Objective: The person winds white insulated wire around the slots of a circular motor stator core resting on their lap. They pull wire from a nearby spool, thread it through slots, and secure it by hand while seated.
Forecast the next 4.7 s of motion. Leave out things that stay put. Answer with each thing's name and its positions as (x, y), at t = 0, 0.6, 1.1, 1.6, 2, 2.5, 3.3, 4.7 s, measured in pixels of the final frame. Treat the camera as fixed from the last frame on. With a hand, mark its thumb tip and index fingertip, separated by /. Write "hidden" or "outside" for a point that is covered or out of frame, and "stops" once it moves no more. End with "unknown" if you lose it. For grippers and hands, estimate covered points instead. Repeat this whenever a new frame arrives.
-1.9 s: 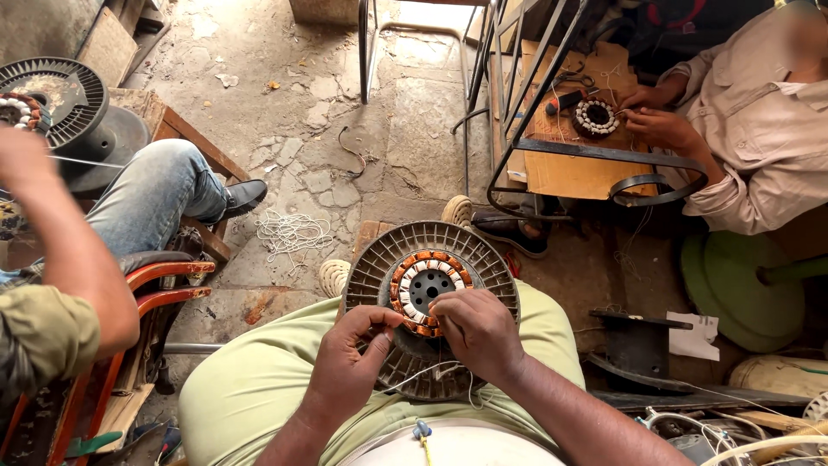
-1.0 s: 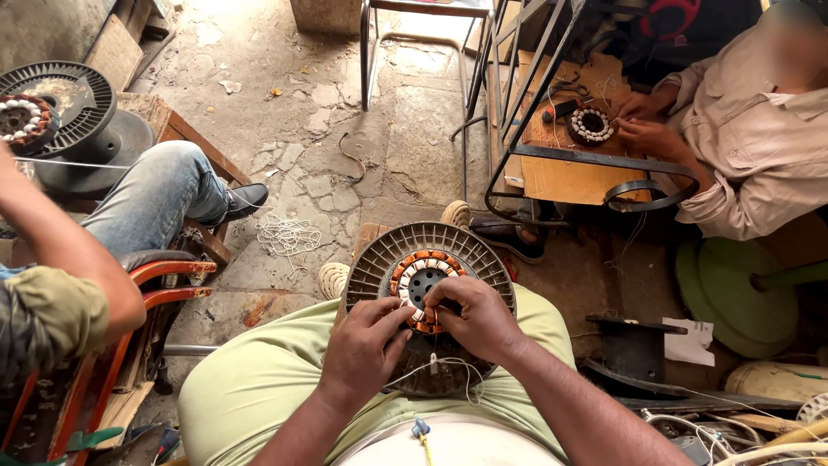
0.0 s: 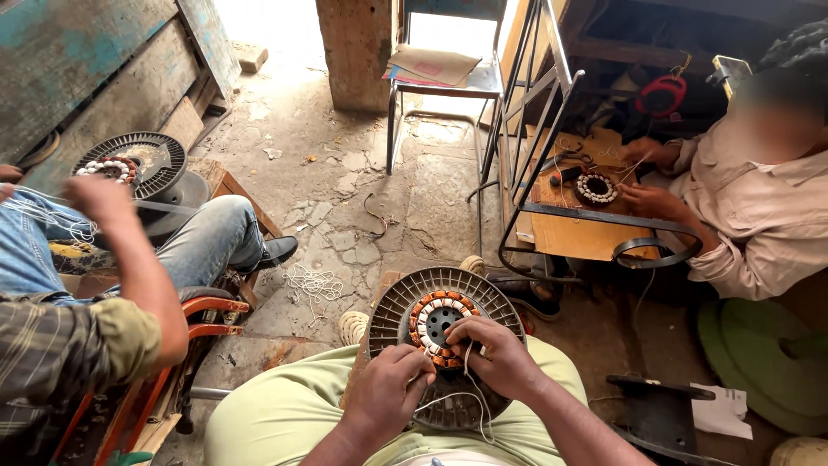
white insulated wire: (459, 392) (432, 394) (425, 382) (436, 395) (453, 389) (455, 390) (474, 394) (525, 322)
left hand: (431, 378)/(428, 373) (412, 419)/(408, 412) (422, 436)/(423, 432) outside/(453, 462) (420, 452)/(413, 430) (444, 413)/(444, 399) (442, 405)/(456, 384) (421, 374)/(426, 374)
right hand: (454, 352)/(454, 345) (467, 379)/(454, 367) (432, 425)/(418, 398) (433, 427)/(425, 411) (432, 413)/(425, 398) (435, 418)/(434, 404) (454, 414)/(445, 403) (706, 272)/(718, 241)

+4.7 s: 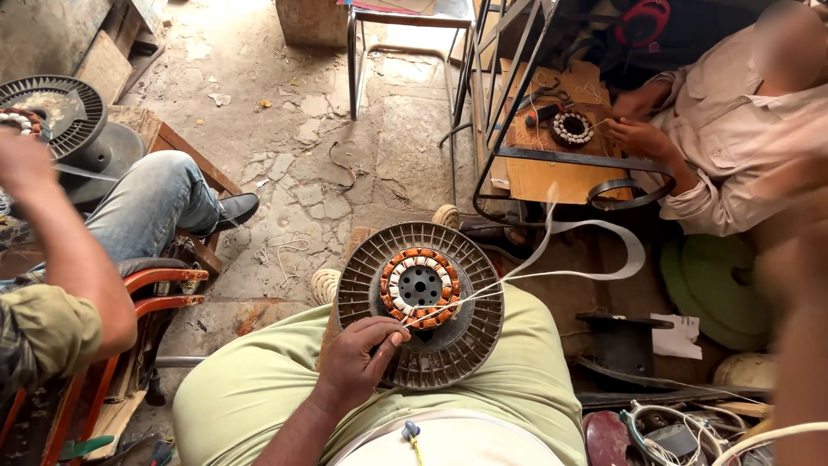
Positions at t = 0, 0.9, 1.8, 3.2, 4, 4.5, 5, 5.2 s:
round motor stator with copper coils: (420, 289) (420, 289) (424, 297) (425, 286) (425, 286) (430, 290) (435, 289) (438, 288)
white insulated wire: (507, 277) (449, 306) (431, 318) (383, 298) (431, 322) (423, 334) (442, 335) (439, 337)
left hand: (400, 336)/(405, 335) (392, 344)/(398, 330) (408, 353)/(408, 308) (226, 366)/(299, 321) (252, 403)/(334, 338) (334, 422)/(427, 366) (382, 403)/(449, 360) (381, 412)/(442, 367)
right hand: (701, 213)/(718, 178) (432, 381)/(427, 374) (426, 414)/(422, 417) (519, 347)/(518, 317) (603, 308)/(611, 298) (430, 351)/(421, 324) (430, 349)/(429, 322) (431, 348)/(428, 326)

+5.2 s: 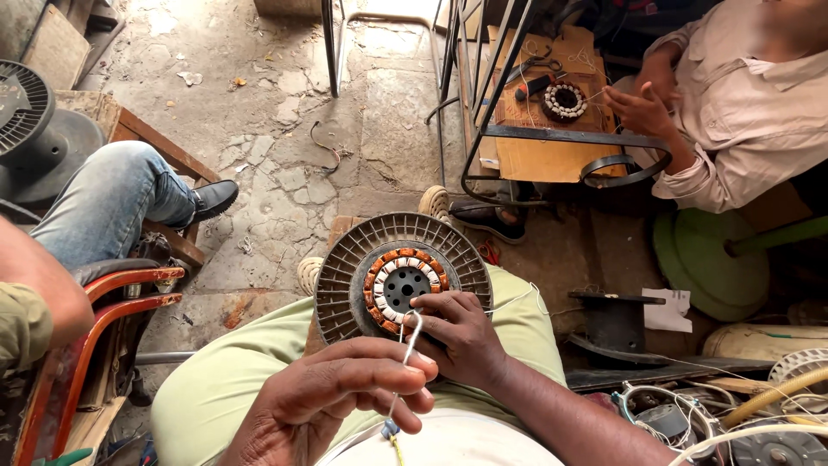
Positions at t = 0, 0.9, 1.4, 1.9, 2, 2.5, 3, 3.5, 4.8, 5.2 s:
round motor stator with copper coils: (406, 290) (416, 289) (417, 290) (416, 288) (417, 288) (427, 290) (419, 289) (421, 290) (403, 290) (400, 290)
white insulated wire: (414, 337) (437, 324) (421, 284) (424, 282) (424, 283) (434, 270) (428, 277) (431, 275) (427, 256) (426, 257)
left hand: (329, 446)/(410, 378) (396, 454)/(465, 363) (367, 272)/(362, 248) (405, 322)/(400, 312) (409, 320)/(402, 312) (415, 284)/(419, 273) (412, 321)/(403, 315) (407, 317)/(403, 309) stops
right hand: (412, 341)/(408, 318) (418, 347)/(416, 324) (433, 324)/(431, 319) (432, 327)/(432, 321) (433, 327)/(433, 321) (438, 327)/(437, 321) (433, 328)/(435, 322) (428, 338)/(428, 331) (418, 311)/(421, 306) (421, 314)/(425, 310)

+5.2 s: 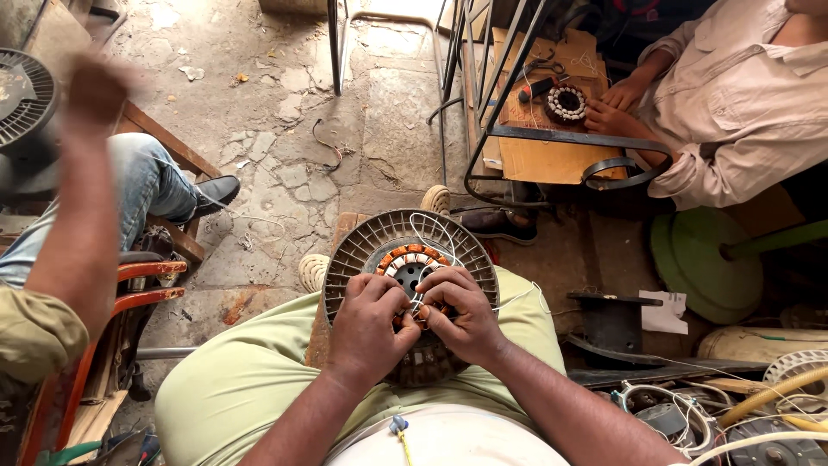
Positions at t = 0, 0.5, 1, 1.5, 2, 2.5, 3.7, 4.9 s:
white insulated wire: (432, 254) (432, 254) (434, 254) (436, 257) (433, 250) (430, 251) (436, 276) (468, 318)
right hand: (427, 311)/(430, 307) (430, 313)/(431, 310) (431, 312)/(432, 310) (422, 323)/(424, 320) (418, 304)/(422, 301) (423, 304)/(426, 301) (470, 330)/(471, 318) (553, 290)/(553, 290)

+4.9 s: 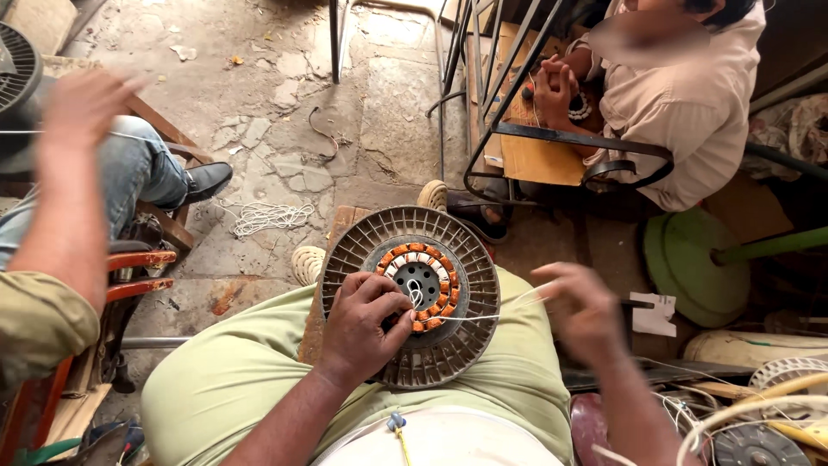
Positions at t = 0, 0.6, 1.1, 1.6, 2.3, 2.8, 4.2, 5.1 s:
white insulated wire: (466, 317) (449, 318) (500, 303) (449, 322) (418, 349) (415, 356) (429, 329) (337, 368)
left hand: (410, 314)/(405, 310) (410, 317)/(406, 312) (410, 315)/(405, 311) (407, 314)/(404, 308) (415, 339)/(411, 311) (420, 340)/(411, 313) (434, 333)/(419, 240) (189, 420)/(209, 414)
right hand: (550, 292)/(550, 292) (474, 336)/(474, 312) (583, 281)/(585, 280) (458, 338)/(463, 315) (436, 369)/(422, 373) (435, 385)/(427, 388) (454, 357)/(440, 358) (512, 325)/(503, 316)

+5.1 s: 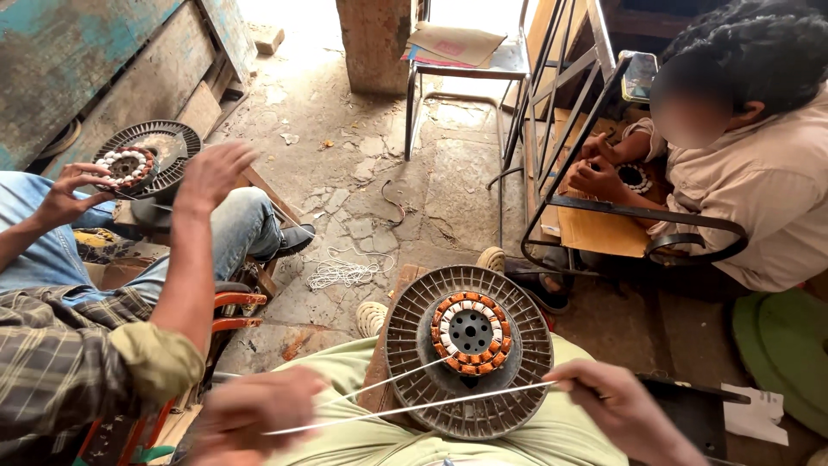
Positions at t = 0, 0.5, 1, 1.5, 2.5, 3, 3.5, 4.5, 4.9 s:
white insulated wire: (388, 412) (412, 409) (433, 398) (407, 384) (396, 416) (381, 397) (378, 400) (398, 385) (419, 368)
left hand: (270, 434)/(281, 435) (227, 186)/(242, 179) (217, 297)/(207, 281) (475, 445)/(473, 431) (312, 456)/(313, 435) (440, 449)/(446, 429) (457, 446)/(459, 428) (444, 418)/(439, 408) (429, 388)/(415, 357)
right hand: (561, 391)/(551, 380) (658, 327)/(655, 312) (610, 351)/(598, 333) (497, 445)/(483, 428) (540, 376)/(526, 362) outside outside/(463, 457) (475, 447)/(479, 440) (497, 395)/(505, 393)

